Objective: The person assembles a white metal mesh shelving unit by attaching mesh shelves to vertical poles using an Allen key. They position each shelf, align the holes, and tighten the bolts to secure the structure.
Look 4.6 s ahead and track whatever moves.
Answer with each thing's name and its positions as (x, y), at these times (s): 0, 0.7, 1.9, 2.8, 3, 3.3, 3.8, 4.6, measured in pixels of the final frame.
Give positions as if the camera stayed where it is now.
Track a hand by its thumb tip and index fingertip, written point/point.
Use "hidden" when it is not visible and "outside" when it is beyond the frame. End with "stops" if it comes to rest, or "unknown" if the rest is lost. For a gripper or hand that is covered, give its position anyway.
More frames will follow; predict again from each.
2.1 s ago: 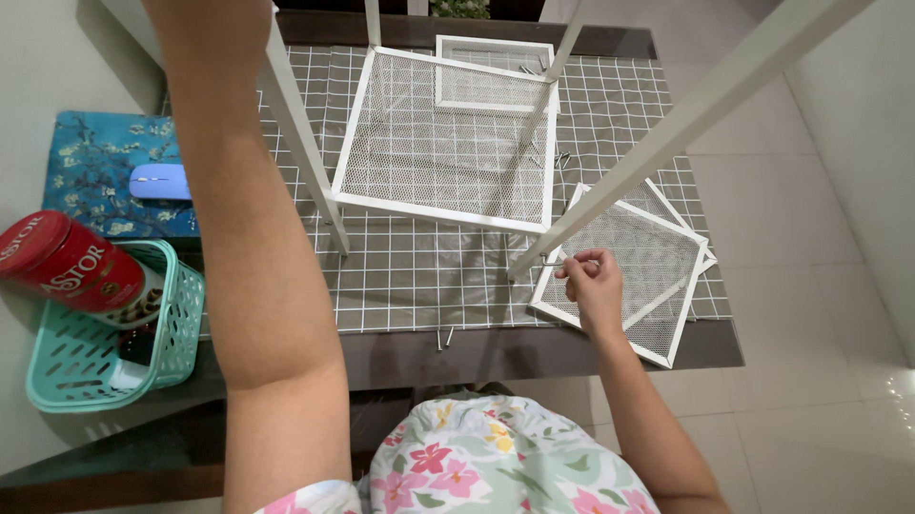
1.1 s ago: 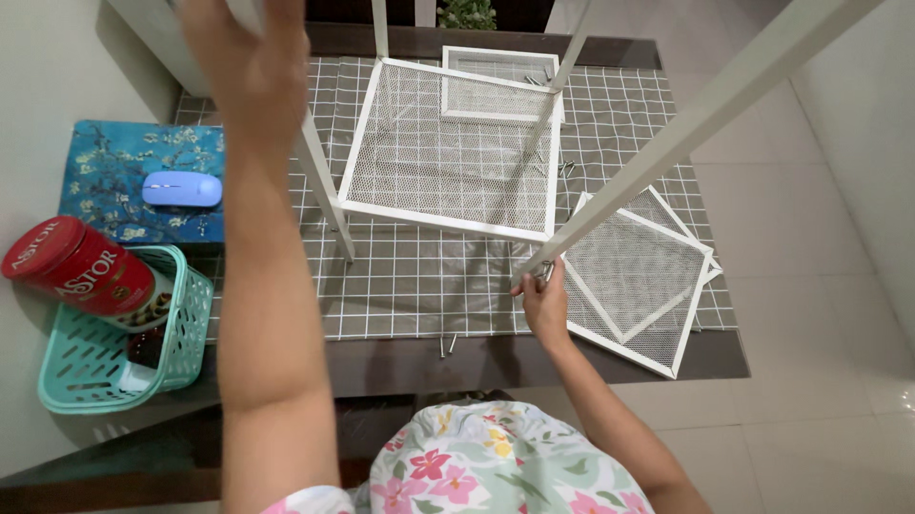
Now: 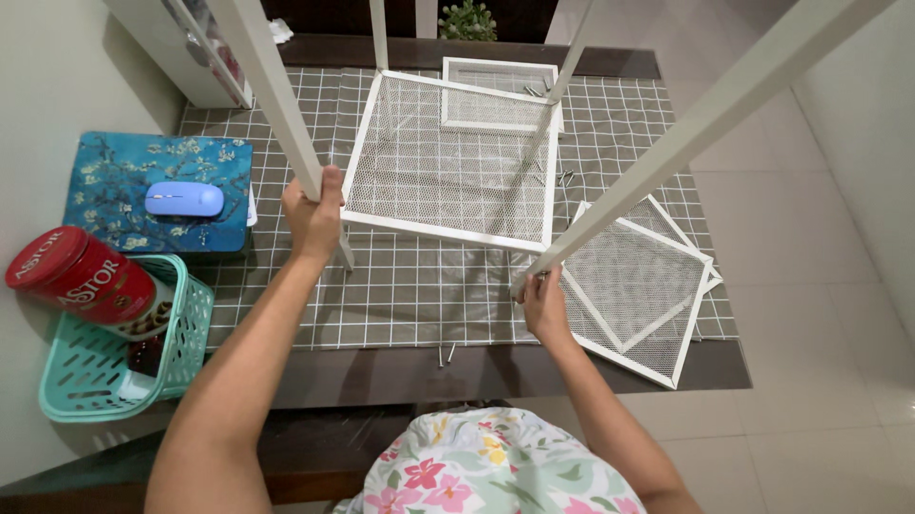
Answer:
right hand: (529, 275)/(540, 267) (534, 268)/(533, 269) (572, 279)/(578, 281) (529, 293)/(524, 290) (566, 291)/(568, 287) (539, 278)/(542, 275) (525, 298)/(531, 296) (560, 289)/(564, 278)

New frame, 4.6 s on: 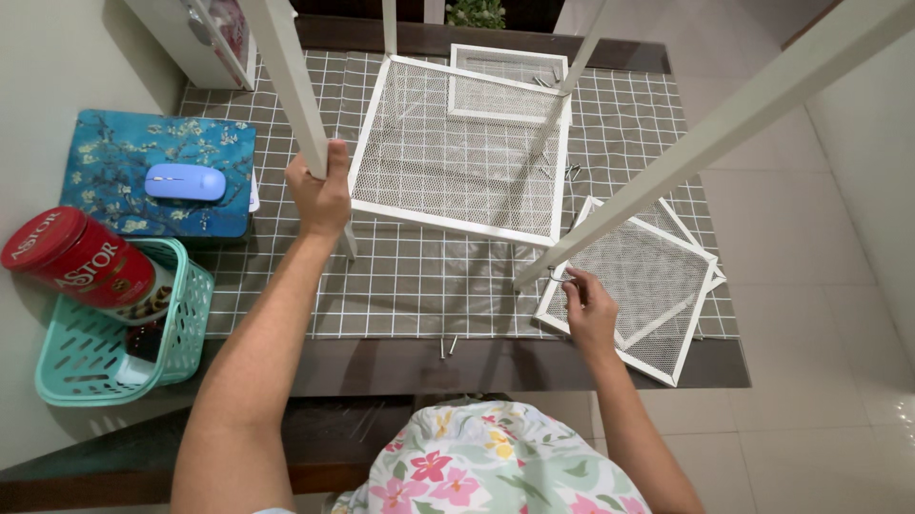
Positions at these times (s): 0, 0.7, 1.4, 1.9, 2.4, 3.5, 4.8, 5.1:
small metal Allen key: (560, 280) (544, 277) (561, 280) (542, 282) (547, 269) (555, 268) hidden hidden
left hand: (340, 142)/(338, 177) (339, 144)/(341, 173) (340, 142)/(341, 173) (339, 142)/(338, 180) (338, 142)/(339, 176) (338, 144)/(337, 178) (338, 141)/(338, 173) (342, 147)/(340, 156)
right hand: (566, 284)/(570, 272) (547, 275)/(540, 277) (575, 278)/(577, 262) (529, 284)/(547, 255) (557, 268)/(555, 264) (547, 275)/(551, 248) (546, 269)/(557, 246) (545, 266)/(553, 243)

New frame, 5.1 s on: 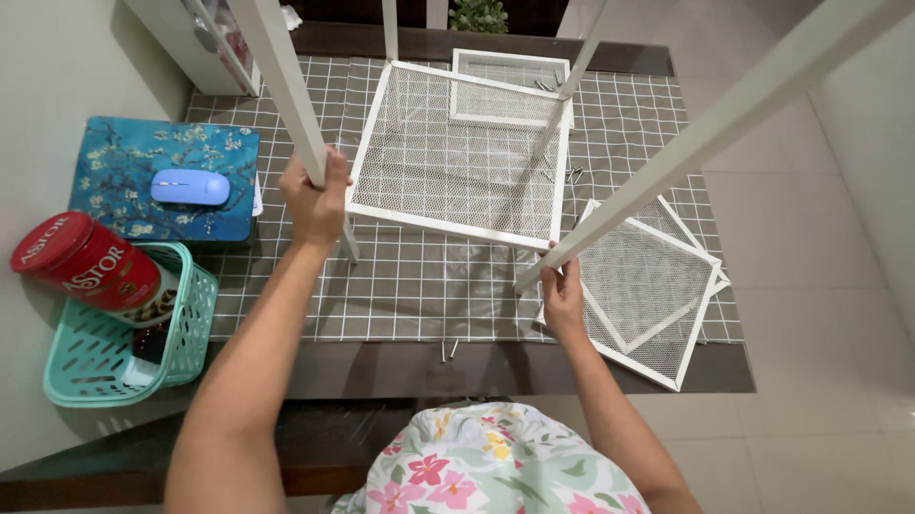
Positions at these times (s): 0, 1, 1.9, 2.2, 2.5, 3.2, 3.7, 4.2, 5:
left hand: (340, 152)/(339, 161) (571, 275)/(583, 224) (559, 272)/(564, 233) (560, 271)/(560, 237) (562, 277)/(570, 227) (562, 279)/(571, 227) (541, 288)/(574, 225) (526, 247)/(572, 228) (527, 247)/(572, 229)
right hand: (545, 268)/(554, 245) (545, 269)/(553, 250) (545, 287)/(548, 286) (540, 301)/(547, 289) (552, 285)/(548, 287) (552, 283)/(551, 284) (549, 279)/(541, 284) (544, 281)/(534, 286) (560, 281)/(565, 280)

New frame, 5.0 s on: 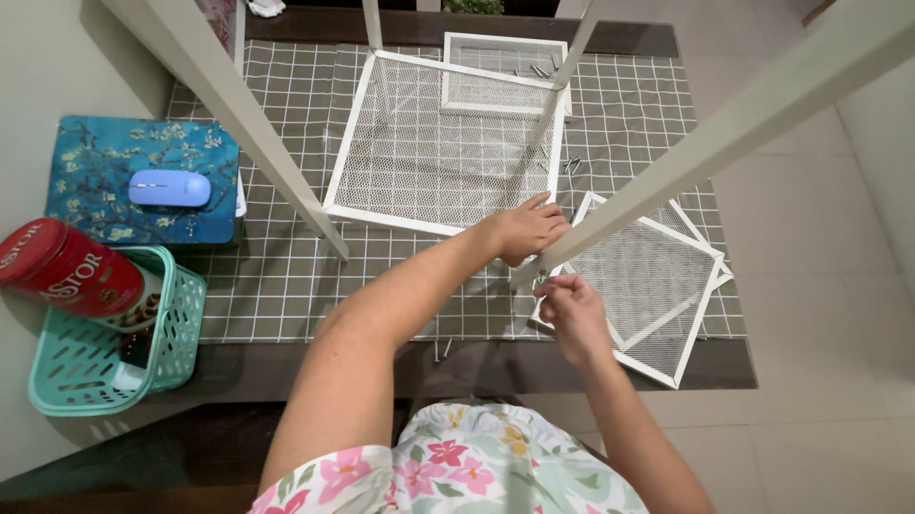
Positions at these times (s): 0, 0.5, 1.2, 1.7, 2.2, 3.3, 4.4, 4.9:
small metal Allen key: (540, 283) (551, 282) (545, 280) (545, 282) (540, 282) (530, 279) (536, 279) (572, 254)
right hand: (549, 287)/(555, 286) (559, 282)/(563, 280) (552, 276)/(543, 287) (551, 290)/(542, 303) (542, 287)/(532, 304) (515, 283)/(510, 302) (519, 281)/(509, 287) (573, 308)/(557, 313)

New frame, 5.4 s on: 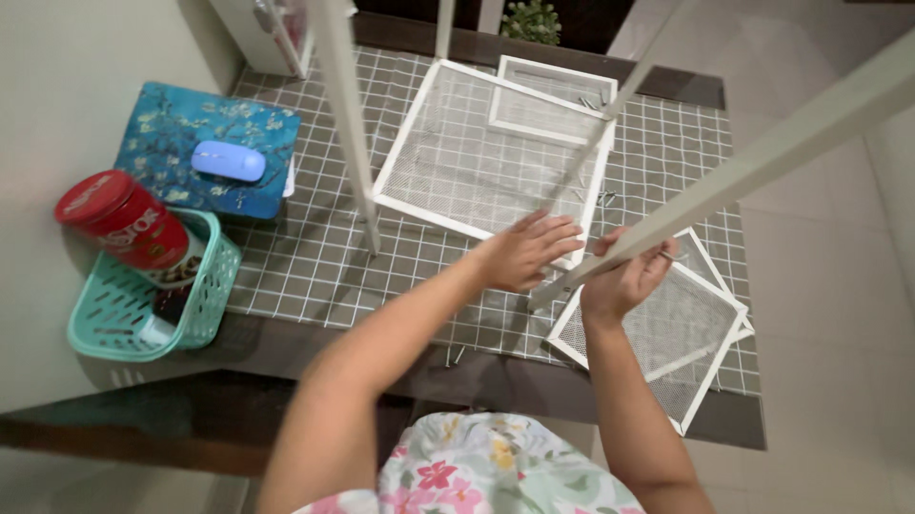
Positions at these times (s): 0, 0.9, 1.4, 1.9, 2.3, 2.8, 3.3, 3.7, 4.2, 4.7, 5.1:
small metal Allen key: (666, 256) (458, 232) (367, 221) (349, 223) (347, 222) (345, 216) (354, 247) (356, 238) (364, 231) stops
left hand: (541, 270)/(577, 245) (342, 126)/(370, 144) (310, 113)/(367, 132) (340, 104)/(389, 144) (399, 155)/(384, 147) (399, 170)/(406, 184) (400, 174)/(411, 184) (399, 175)/(410, 184) stops
right hand: (653, 242)/(648, 234) (667, 278)/(661, 256) (369, 229)/(366, 221) (347, 198)/(363, 191) (347, 199)/(360, 195) (347, 194)/(357, 186) (358, 244)/(362, 237) (354, 242)/(356, 235) (363, 236)/(364, 236) (359, 235)/(354, 239) (358, 232)/(354, 237)

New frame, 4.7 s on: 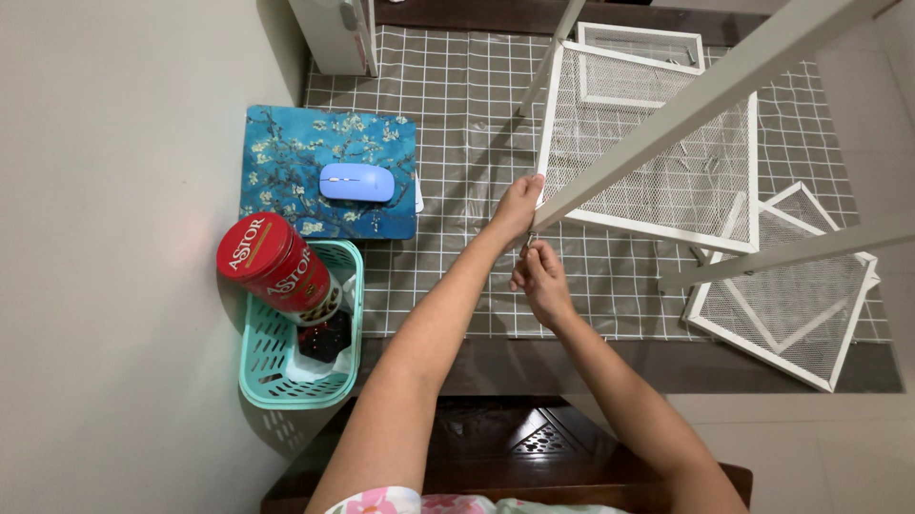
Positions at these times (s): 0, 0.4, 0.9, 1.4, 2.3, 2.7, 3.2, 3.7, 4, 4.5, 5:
small metal Allen key: (530, 243) (529, 242) (530, 241) (523, 267) (534, 244) (534, 239) (535, 239) (534, 239) (533, 242) (531, 241) (519, 236)
right hand: (530, 251)/(524, 255) (530, 247)/(525, 254) (533, 249)/(529, 256) (522, 274)/(530, 264) (538, 249)/(538, 244) (539, 249)/(537, 241) (538, 251)/(536, 244) (534, 249)/(537, 245) (530, 251)/(526, 253) (526, 246)/(510, 249) (524, 234)/(520, 241)

